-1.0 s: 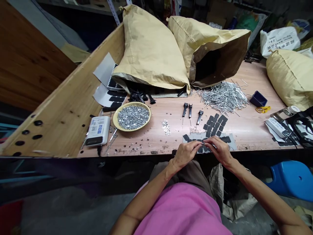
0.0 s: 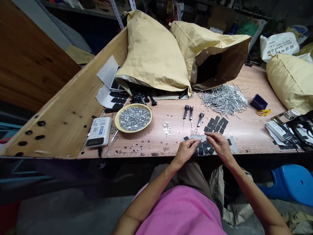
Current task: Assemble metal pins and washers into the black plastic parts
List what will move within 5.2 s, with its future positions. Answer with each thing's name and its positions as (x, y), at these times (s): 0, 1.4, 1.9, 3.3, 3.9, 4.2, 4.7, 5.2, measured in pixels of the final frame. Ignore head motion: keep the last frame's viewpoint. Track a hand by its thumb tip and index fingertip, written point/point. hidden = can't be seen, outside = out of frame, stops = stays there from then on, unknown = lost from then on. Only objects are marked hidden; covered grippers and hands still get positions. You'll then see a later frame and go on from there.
black plastic part with metal pin: (201, 119) (201, 119) (201, 119) (186, 154) (169, 155) (166, 146) (178, 137) (183, 137)
left hand: (199, 141)/(202, 142) (206, 132)/(201, 129) (200, 124)/(198, 121) (193, 140)/(186, 128) (174, 138)/(173, 139) (175, 133)/(174, 133) (183, 133)/(184, 131) (187, 138)/(189, 135)
right hand: (208, 135)/(204, 138) (223, 123)/(221, 126) (220, 127)/(217, 131) (237, 164)/(235, 158) (177, 130)/(177, 132) (175, 128)/(176, 131) (182, 129)/(183, 132) (188, 134)/(188, 135)

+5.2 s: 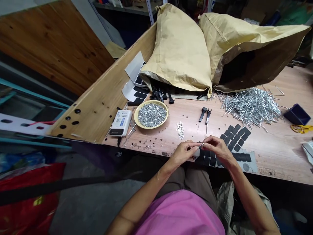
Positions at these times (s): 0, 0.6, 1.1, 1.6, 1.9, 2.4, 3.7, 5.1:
black plastic part with metal pin: (197, 146) (188, 151) (180, 155) (184, 155) hidden hidden (257, 151) hidden
black plastic part with metal pin: (208, 116) (208, 116) (208, 116) (208, 116) (208, 116) (208, 116) (208, 116) (212, 167)
left hand: (201, 148)/(204, 145) (204, 149)/(209, 151) (208, 151)/(210, 151) (210, 147)/(211, 148) (211, 148)/(214, 150) (214, 148)/(216, 151) (214, 137)/(209, 131) (219, 150)/(216, 133)
right hand: (203, 144)/(202, 143) (210, 149)/(204, 147) (213, 149)/(210, 153) (217, 140)/(214, 150) (216, 145)/(212, 147) (218, 145)/(214, 148) (240, 140)/(236, 143) (266, 197)/(262, 189)

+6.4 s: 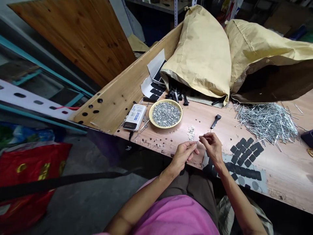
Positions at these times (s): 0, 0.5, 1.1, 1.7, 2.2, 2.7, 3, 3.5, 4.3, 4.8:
black plastic part with metal pin: (185, 163) hidden hidden hidden (185, 167) hidden hidden hidden (192, 168) (205, 164)
left hand: (199, 144)/(199, 144) (208, 151)/(207, 148) (213, 159)/(213, 157) (214, 162)/(216, 163) (214, 163)/(217, 160) (217, 162)/(220, 162) (221, 160)/(221, 160) (222, 158)/(223, 157) (220, 159)/(225, 159) (224, 160)/(224, 162)
right hand: (200, 137)/(203, 137) (208, 146)/(212, 145) (213, 157)/(209, 155) (219, 160)/(214, 158) (221, 160)/(217, 160) (222, 161)/(216, 160) (224, 159)/(217, 155) (226, 154)/(218, 154) (226, 156)/(221, 155) (228, 159)/(222, 159)

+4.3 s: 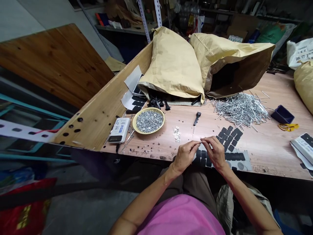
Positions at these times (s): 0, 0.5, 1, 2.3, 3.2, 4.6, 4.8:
black plastic part with metal pin: (175, 159) (186, 152) (196, 147) (253, 143) (248, 150) hidden hidden
black plastic part with metal pin: (197, 118) (197, 118) (197, 118) (197, 118) (197, 120) (175, 170) (168, 167)
left hand: (199, 145)/(203, 145) (201, 144)/(203, 147) (202, 140)/(203, 141) (210, 134)/(204, 130) (201, 126)/(196, 122) (175, 153)/(173, 146) (174, 148)/(175, 146)
right hand: (202, 141)/(199, 142) (203, 142)/(200, 145) (211, 139)/(208, 146) (234, 137)/(230, 139) (231, 144)/(229, 147) (181, 130)/(180, 132) (181, 131)/(180, 134)

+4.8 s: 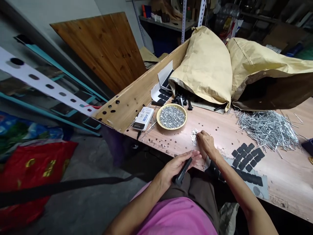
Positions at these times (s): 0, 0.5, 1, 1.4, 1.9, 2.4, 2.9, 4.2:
black plastic part with metal pin: (183, 170) (196, 159) (207, 164) (208, 166) (207, 168) (207, 170) (189, 163) hidden
left hand: (194, 153)/(195, 152) (207, 149)/(207, 145) (217, 156)/(217, 152) (220, 160)/(219, 155) (222, 165)/(220, 161) (222, 168)/(221, 165) (215, 163)/(221, 161) (230, 173)/(228, 173)
right hand: (199, 137)/(197, 138) (207, 141)/(210, 141) (216, 150)/(218, 150) (220, 154)/(222, 154) (221, 160)/(218, 158) (224, 165)/(219, 163) (227, 162)/(222, 162) (234, 174)/(226, 171)

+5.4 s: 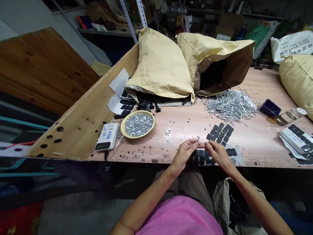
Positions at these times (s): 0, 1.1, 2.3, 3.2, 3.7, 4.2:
black plastic part with metal pin: (194, 148) (243, 140) hidden hidden hidden hidden
left hand: (200, 143)/(201, 144) (182, 148)/(183, 144) (183, 149)/(184, 145) (181, 150)/(182, 143) (185, 129)/(184, 122) (177, 110)/(172, 105)
right hand: (206, 141)/(204, 150) (227, 129)/(226, 132) (223, 132)/(222, 136) (265, 198)/(262, 190) (207, 112)/(204, 113) (173, 95)/(172, 94)

